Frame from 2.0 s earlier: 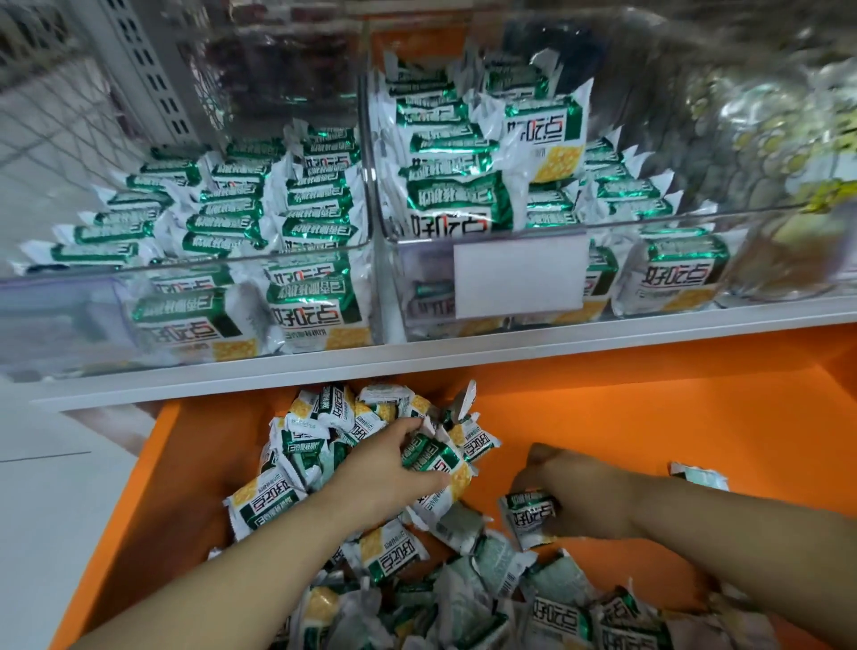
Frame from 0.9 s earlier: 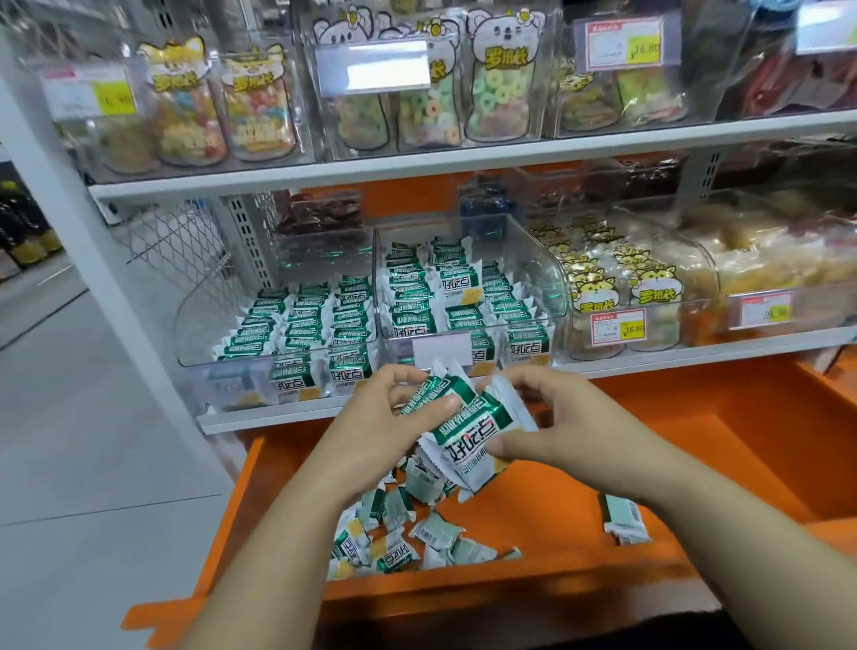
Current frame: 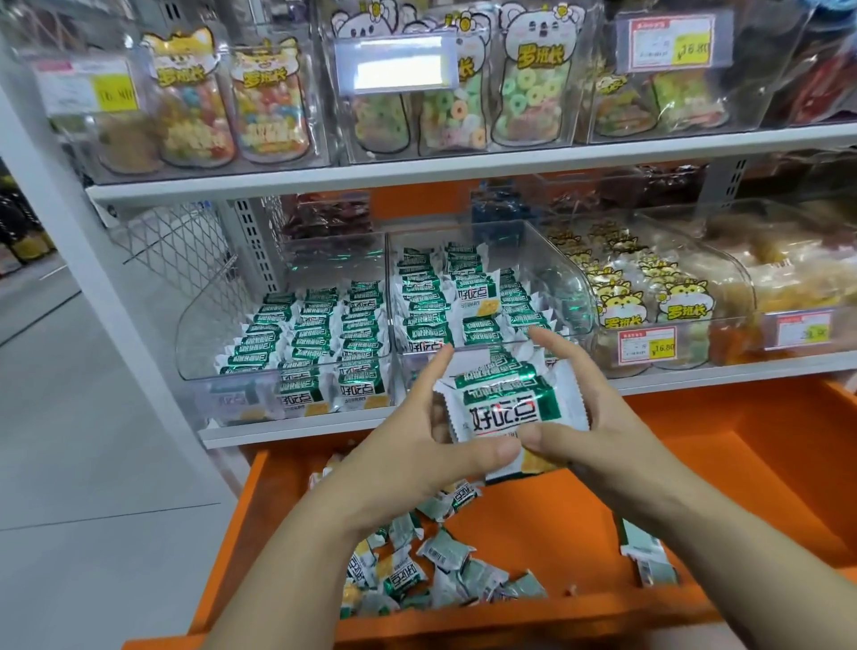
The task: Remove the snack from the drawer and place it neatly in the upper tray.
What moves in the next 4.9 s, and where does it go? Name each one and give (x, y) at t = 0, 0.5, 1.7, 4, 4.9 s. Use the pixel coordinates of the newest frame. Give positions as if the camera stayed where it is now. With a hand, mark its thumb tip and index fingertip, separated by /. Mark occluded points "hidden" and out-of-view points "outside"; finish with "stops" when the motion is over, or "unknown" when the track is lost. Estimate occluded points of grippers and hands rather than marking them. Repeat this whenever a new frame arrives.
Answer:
stack of green-white snack packets: (498, 373) (494, 345) (472, 299) (480, 299) (480, 299)
green-white snack packet: (513, 420) (506, 393) (480, 324) (485, 318) (485, 318)
green-white snack packet: (637, 536) (637, 536) (637, 536) (637, 552) (551, 461)
left hand: (514, 445)/(461, 334) (520, 415)/(454, 268) (422, 338)/(401, 304) (494, 449)/(490, 390) (510, 448)/(521, 410)
right hand: (511, 444)/(522, 322) (503, 424)/(466, 308) (474, 336)/(457, 279) (625, 549)/(603, 537) (558, 453)/(545, 438)

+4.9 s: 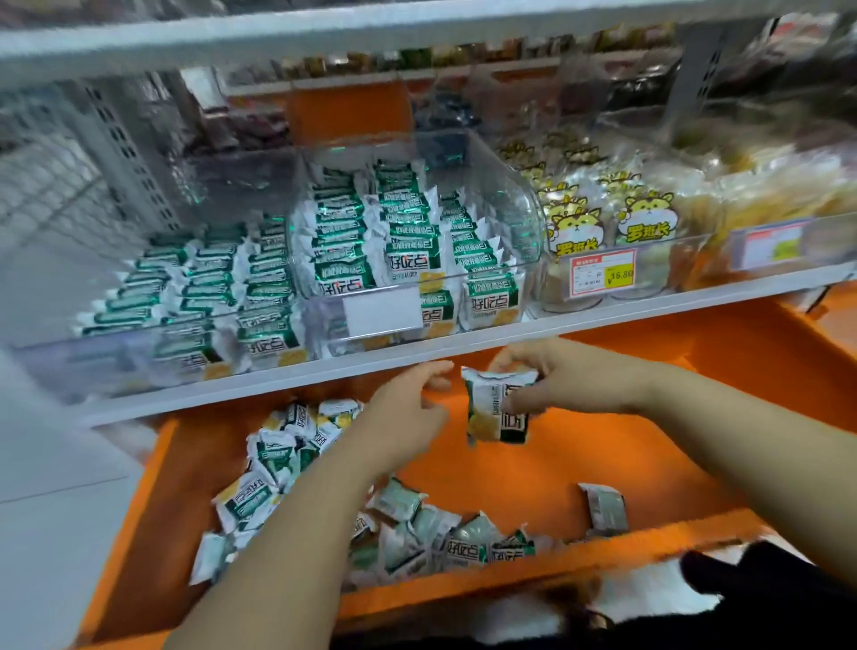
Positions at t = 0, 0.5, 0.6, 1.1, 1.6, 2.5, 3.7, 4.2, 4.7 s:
green-white snack packet: (498, 405) (399, 324) (393, 303) (422, 257) stops
green-white snack packet: hidden hidden hidden hidden hidden hidden hidden (411, 442) (448, 470)
green-white snack packet: hidden hidden hidden hidden hidden (411, 437) (411, 437) (464, 457) (482, 474)
left hand: (446, 400)/(460, 354) (386, 331)/(368, 306) (378, 314)/(362, 283) (353, 323)/(335, 259) (353, 320)/(335, 257) (365, 341)/(350, 271) (385, 448)/(405, 415) (433, 462)/(462, 437) (439, 487)/(452, 442)
right hand: (498, 403)/(485, 386) (415, 342)/(418, 301) (412, 313)/(413, 283) (435, 245)/(422, 218) (438, 278)/(421, 240) (397, 302)/(401, 255) (507, 465)/(497, 454) (507, 468)/(496, 457) (503, 496)/(470, 466)

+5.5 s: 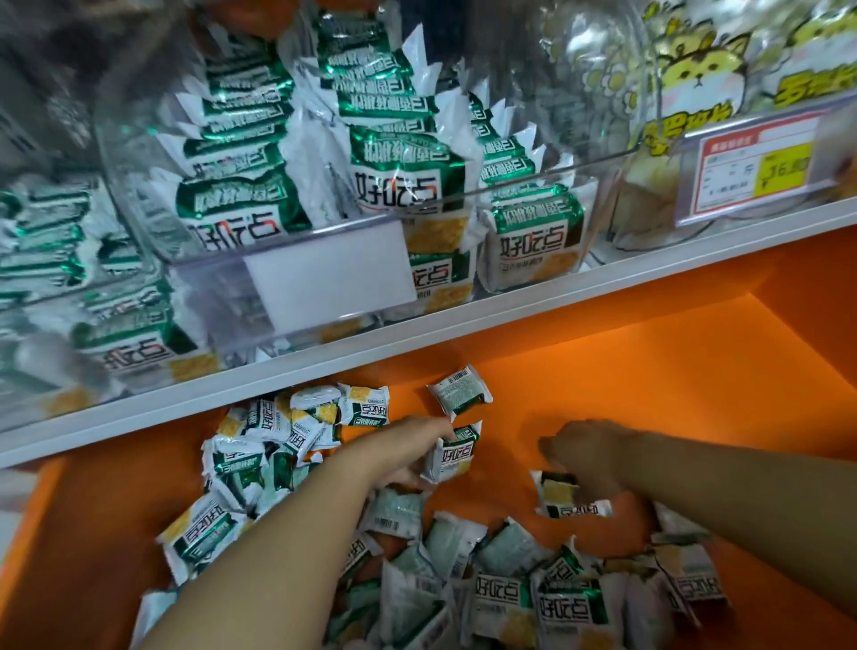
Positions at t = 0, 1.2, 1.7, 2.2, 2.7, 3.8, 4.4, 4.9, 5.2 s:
green-white snack packet: (453, 453) (561, 614) (753, 254) outside outside (439, 27) (435, 11) stops
green-white snack packet: (568, 495) (709, 535) hidden outside outside (442, 54) (441, 37) stops
left hand: (453, 437)/(461, 451) (523, 480)/(609, 452) (753, 161)/(691, 57) outside (448, 6)/outside (429, 33)/(433, 6) (536, 26)/(541, 23) (343, 483)/(369, 482) (325, 469)/(348, 449)

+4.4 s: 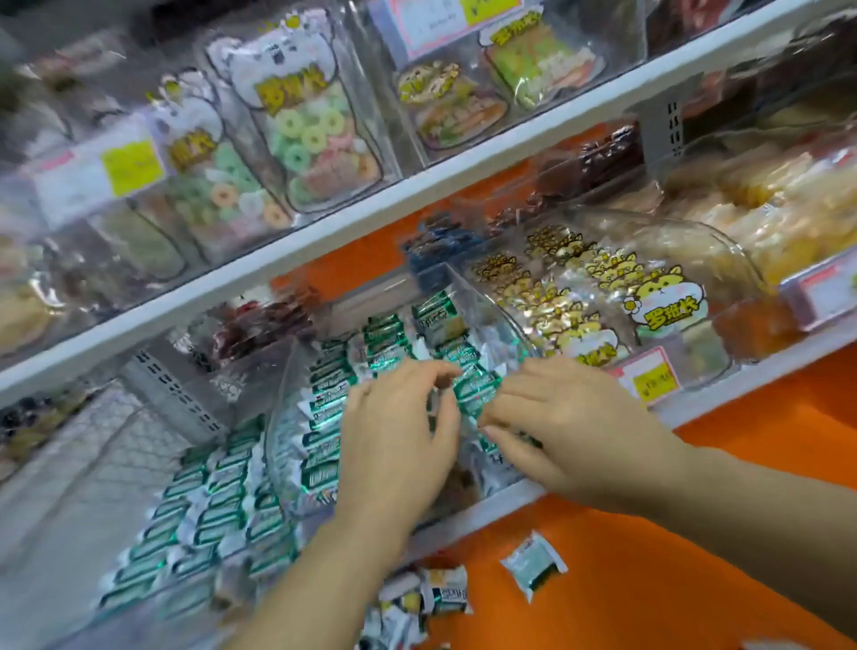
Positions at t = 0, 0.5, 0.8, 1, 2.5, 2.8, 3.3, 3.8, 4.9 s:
green-white snack packet: hidden outside outside outside outside outside outside outside (405, 644)
green-white snack packet: (533, 564) (533, 564) (533, 564) (533, 564) outside outside outside outside outside
left hand: (454, 386)/(464, 368) outside outside outside/(431, 645) outside outside outside/(424, 626) outside/(386, 625) outside/(387, 618)
right hand: (485, 418)/(498, 425) (547, 636)/(568, 644) unknown

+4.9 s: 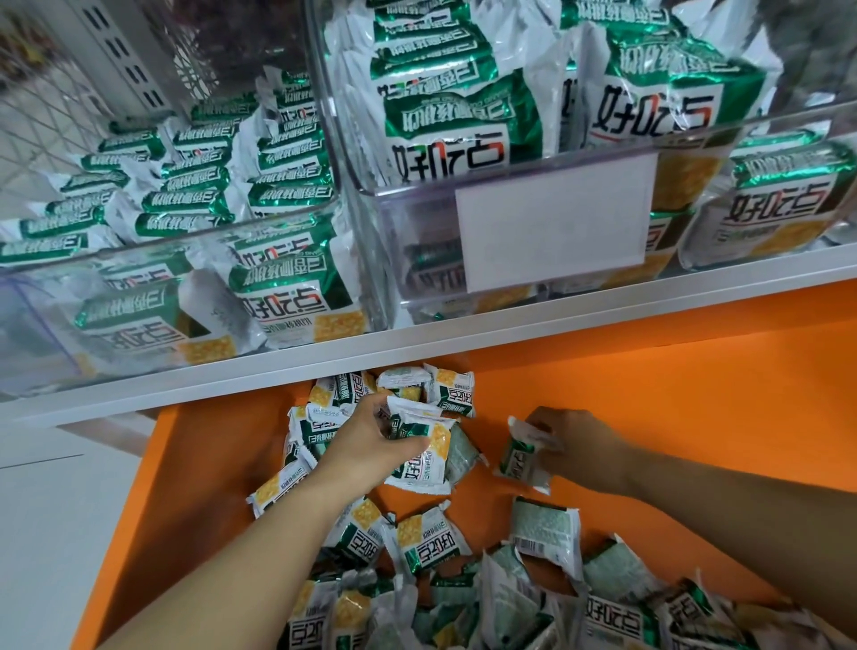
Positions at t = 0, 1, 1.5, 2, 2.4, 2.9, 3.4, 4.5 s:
green-white snack packet: (406, 418) (458, 450) (506, 465) hidden outside outside outside outside
green-white snack packet: (422, 450) (476, 465) (534, 485) hidden outside outside outside (646, 15)
green-white snack packet: (528, 453) (499, 490) (673, 648) hidden hidden outside outside (679, 34)
left hand: (432, 434)/(392, 391) (516, 483)/(447, 399) (662, 626)/(523, 338) unknown
right hand: (528, 451)/(522, 430) (496, 474)/(504, 456) (639, 624)/(657, 545) unknown

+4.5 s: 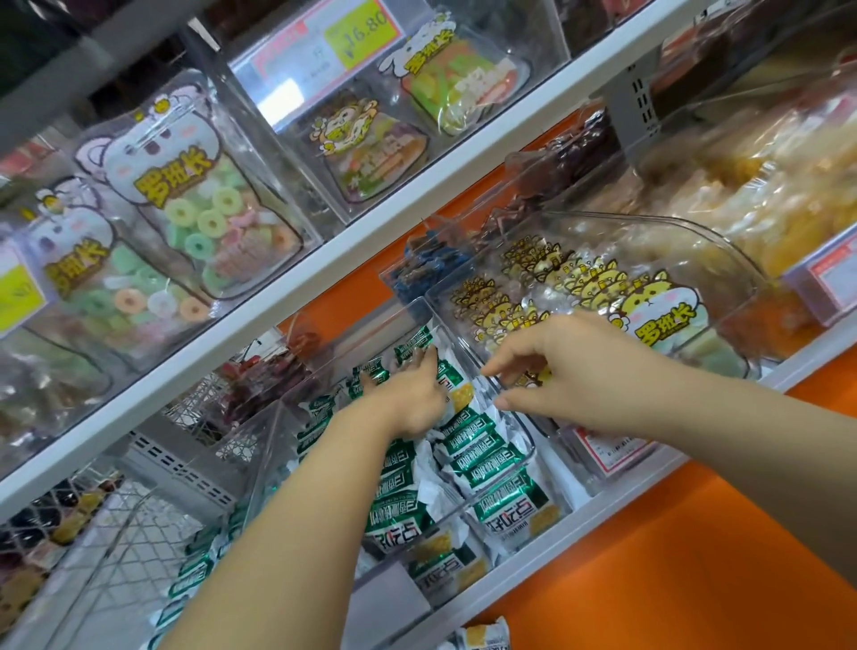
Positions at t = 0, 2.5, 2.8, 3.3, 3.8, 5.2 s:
green-white snack packet: (431, 366) hidden hidden hidden (382, 390) (382, 390)
green-white snack packet: (442, 379) hidden hidden hidden (396, 399) (396, 399)
green-white snack packet: (453, 397) (433, 392) stops
left hand: (443, 382)/(428, 341) outside outside outside outside outside
right hand: (483, 397)/(470, 372) outside outside outside outside outside

